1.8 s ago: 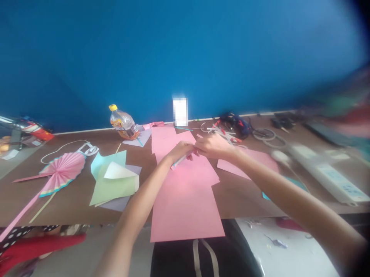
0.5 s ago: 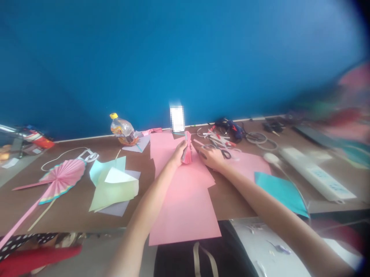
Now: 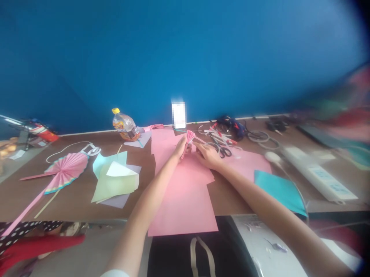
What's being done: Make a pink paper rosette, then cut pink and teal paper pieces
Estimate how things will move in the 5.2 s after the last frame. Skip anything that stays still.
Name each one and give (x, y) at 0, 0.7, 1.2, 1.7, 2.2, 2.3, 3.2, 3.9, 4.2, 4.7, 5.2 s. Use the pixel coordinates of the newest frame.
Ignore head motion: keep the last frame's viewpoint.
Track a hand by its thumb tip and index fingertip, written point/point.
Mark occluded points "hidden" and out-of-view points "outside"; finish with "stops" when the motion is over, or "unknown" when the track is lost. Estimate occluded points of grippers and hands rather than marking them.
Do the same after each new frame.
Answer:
small pink pleated paper rosette: (189, 142) (193, 149) (189, 145) (190, 150) (195, 144) stops
left hand: (187, 135)/(192, 141) (196, 140)/(197, 150) (188, 136)/(193, 136) unknown
right hand: (197, 152)/(192, 144) (199, 148)/(195, 146) (195, 154)/(191, 150) (193, 153)/(188, 144) (201, 146)/(201, 146) (200, 147)/(199, 147) (201, 147)/(196, 140) (200, 147)/(196, 139) (201, 147)/(196, 138) stops

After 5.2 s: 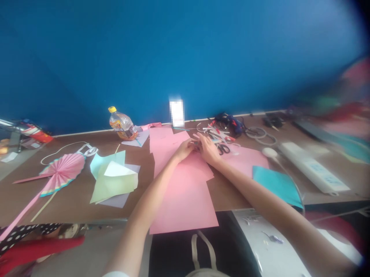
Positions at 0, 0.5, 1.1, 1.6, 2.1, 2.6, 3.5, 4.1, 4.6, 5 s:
left hand: (198, 144)/(199, 143) (197, 144)/(199, 142) (198, 144)/(199, 143) (198, 144)/(199, 143) (198, 144)/(199, 143) (198, 145)/(199, 143) (197, 143)/(197, 142) (193, 141)/(194, 140) (181, 139)/(183, 138) (183, 137)/(185, 138)
right hand: (200, 145)/(196, 134) (200, 145)/(197, 133) (200, 144)/(196, 134) (200, 144)/(195, 134) (201, 144)/(194, 134) (201, 145)/(193, 135) (205, 145)/(196, 135) (211, 140)/(204, 139) (237, 131)/(231, 129) (218, 134)/(214, 130)

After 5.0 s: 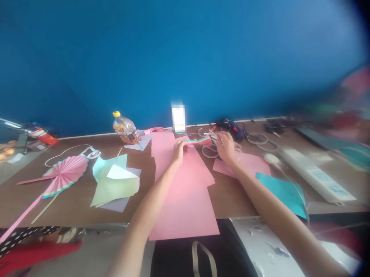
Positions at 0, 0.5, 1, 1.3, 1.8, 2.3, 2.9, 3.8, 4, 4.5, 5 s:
small pink pleated paper rosette: (198, 142) (201, 146) (201, 148) (201, 148) (199, 151) stops
left hand: (185, 142)/(186, 142) (189, 140)/(190, 144) (198, 149)/(195, 143) (194, 149)/(192, 141) (195, 145)/(192, 144) (198, 146)/(197, 146) (200, 146)/(198, 147) (199, 146)/(194, 151) (195, 144)/(189, 151) (195, 144)/(191, 150) (196, 148)/(195, 146)
right hand: (220, 139)/(215, 135) (211, 142)/(210, 136) (211, 141)/(213, 132) (212, 141)/(215, 132) (208, 146)/(207, 137) (204, 147)/(203, 139) (203, 147)/(202, 140) (202, 148)/(200, 142) (201, 148)/(199, 148) stops

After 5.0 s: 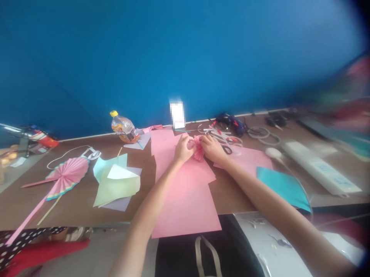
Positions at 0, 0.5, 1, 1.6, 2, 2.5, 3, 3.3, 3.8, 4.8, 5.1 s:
left hand: (195, 145)/(194, 143) (189, 147)/(190, 149) (188, 149)/(186, 149) (186, 149)/(187, 150) (193, 148)/(193, 148) (196, 148)/(196, 149) (194, 148)/(192, 150) (194, 148)/(192, 151) (196, 145)/(195, 148) (196, 146)/(186, 135) (192, 145)/(189, 144)
right hand: (203, 146)/(199, 146) (201, 145)/(198, 146) (202, 147)/(200, 144) (201, 148)/(198, 148) (200, 149)/(197, 147) (200, 149)/(196, 146) (203, 145)/(199, 146) (205, 144)/(203, 145) (204, 139)/(201, 140) (199, 149)/(197, 144) (198, 153)/(196, 150)

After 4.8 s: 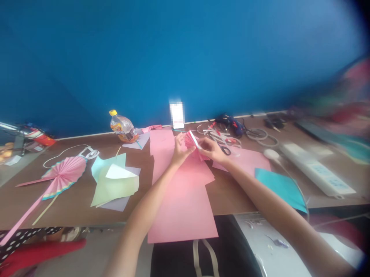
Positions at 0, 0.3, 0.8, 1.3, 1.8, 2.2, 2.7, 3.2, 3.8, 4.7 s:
small pink pleated paper rosette: (195, 145) (195, 152) (194, 157) (194, 164) (191, 167) stops
left hand: (195, 147)/(185, 135) (191, 146)/(188, 145) (190, 144)/(192, 143) (195, 148)/(197, 147) (194, 150)/(196, 153) stops
right hand: (198, 150)/(197, 144) (198, 154)/(195, 150) (199, 146)/(199, 146) (199, 149)/(197, 146) (198, 151)/(194, 149) (197, 152)/(192, 150) (197, 152)/(192, 150) (197, 152)/(192, 150) (197, 152)/(191, 149) (197, 151)/(190, 146)

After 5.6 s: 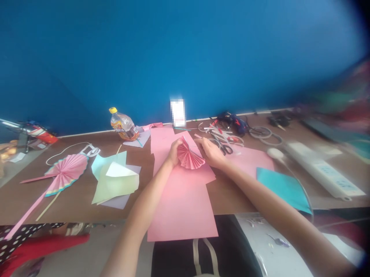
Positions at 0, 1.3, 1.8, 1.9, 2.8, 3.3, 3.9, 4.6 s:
small pink pleated paper rosette: (189, 155) (195, 144) (192, 144) (192, 144) (193, 147) (195, 149) (196, 151) (198, 154)
left hand: (183, 142)/(185, 142) (184, 141)/(183, 136) (184, 140)/(178, 135) (183, 139)/(177, 137) (185, 140)/(183, 134) (186, 143)/(183, 136) (185, 145)/(186, 140) (193, 144)/(187, 141)
right hand: (201, 147)/(194, 142) (214, 136)/(208, 135) (206, 143)/(204, 143) (206, 143)/(204, 144) (207, 144)/(203, 143) (208, 143)/(205, 141) (207, 143)/(205, 137) (204, 143)/(204, 137)

